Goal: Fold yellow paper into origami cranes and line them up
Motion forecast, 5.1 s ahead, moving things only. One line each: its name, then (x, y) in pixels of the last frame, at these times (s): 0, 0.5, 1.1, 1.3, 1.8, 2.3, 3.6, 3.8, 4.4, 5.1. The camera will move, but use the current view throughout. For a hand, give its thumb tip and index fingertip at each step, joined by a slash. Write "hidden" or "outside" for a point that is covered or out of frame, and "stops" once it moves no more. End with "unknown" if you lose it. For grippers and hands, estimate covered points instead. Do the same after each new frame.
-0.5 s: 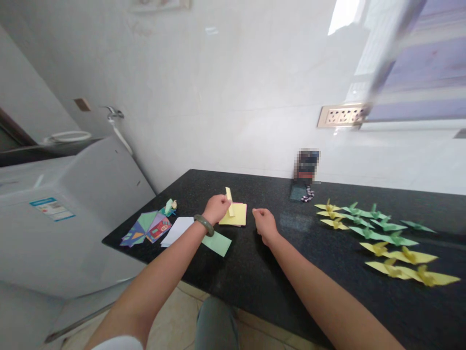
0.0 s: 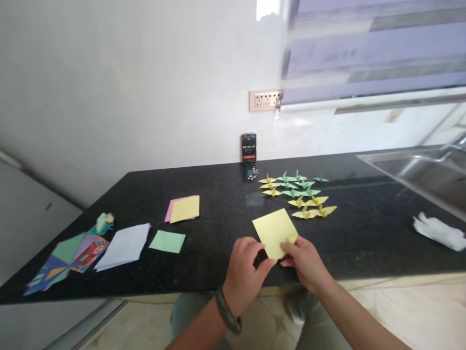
yellow square paper sheet: (275, 232) (261, 255) (275, 257) (271, 255) (269, 260) stops
left hand: (271, 260)/(265, 251) (245, 239)/(257, 232) (251, 242)/(274, 245) (264, 266)/(268, 242) (263, 254)/(265, 250) (263, 256)/(264, 255) (262, 256)/(265, 252) stops
right hand: (278, 244)/(278, 241) (277, 270)/(278, 245) (292, 253)/(292, 255) (286, 252)/(291, 255) (284, 255)/(290, 264) (284, 253)/(297, 270) (279, 253)/(288, 267) stops

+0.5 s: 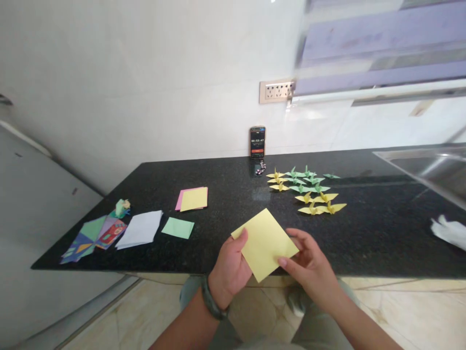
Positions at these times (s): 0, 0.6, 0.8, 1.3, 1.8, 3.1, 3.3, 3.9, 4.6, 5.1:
yellow square paper sheet: (265, 244) (278, 246) (274, 243) (273, 248) (274, 252) (272, 252) (271, 251) (271, 250) (271, 251) (270, 266)
left hand: (250, 229)/(262, 223) (256, 231)/(278, 235) (267, 252)/(273, 232) (267, 242)/(269, 239) (267, 244)/(268, 244) (266, 244)/(269, 242) (266, 243)/(268, 242) (263, 243)/(266, 241) (263, 243)/(266, 242) (270, 253)/(269, 259)
right hand: (280, 259)/(282, 236) (296, 243)/(295, 245) (290, 242)/(294, 246) (287, 244)/(292, 254) (287, 243)/(299, 260) (283, 243)/(290, 256) (284, 242)/(290, 255) (284, 240)/(290, 254) (285, 241)/(293, 256) (279, 249)/(291, 263)

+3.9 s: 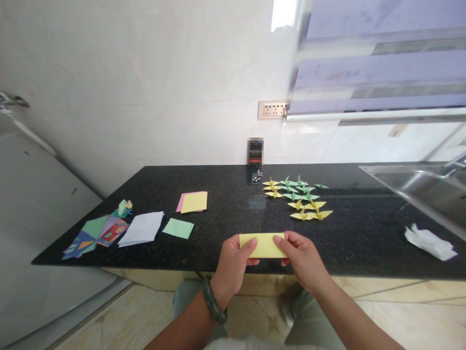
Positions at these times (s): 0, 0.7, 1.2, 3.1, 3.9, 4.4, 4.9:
yellow square paper sheet: (263, 245) (263, 246) (262, 259) (256, 269) (252, 263) (251, 251) (255, 252)
left hand: (256, 238)/(259, 238) (257, 238)/(259, 239) (262, 247)/(261, 254) (249, 264)/(248, 276) (246, 257)/(243, 270) (246, 246)/(245, 258) (264, 242)/(255, 233)
right hand: (274, 236)/(279, 249) (275, 237)/(282, 250) (270, 244)/(280, 257) (266, 265)/(267, 273) (261, 258)/(264, 271) (260, 242)/(262, 253) (262, 241)/(263, 253)

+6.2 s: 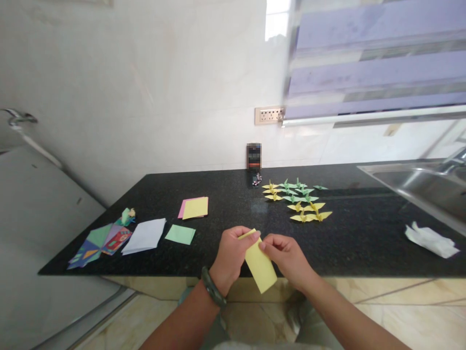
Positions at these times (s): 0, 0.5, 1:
yellow square paper sheet: (259, 262) (250, 246) (261, 244)
left hand: (262, 233)/(258, 242) (248, 222)/(245, 230) (243, 221)/(256, 223)
right hand: (260, 244)/(265, 255) (273, 245)/(268, 247) (269, 241)/(268, 251)

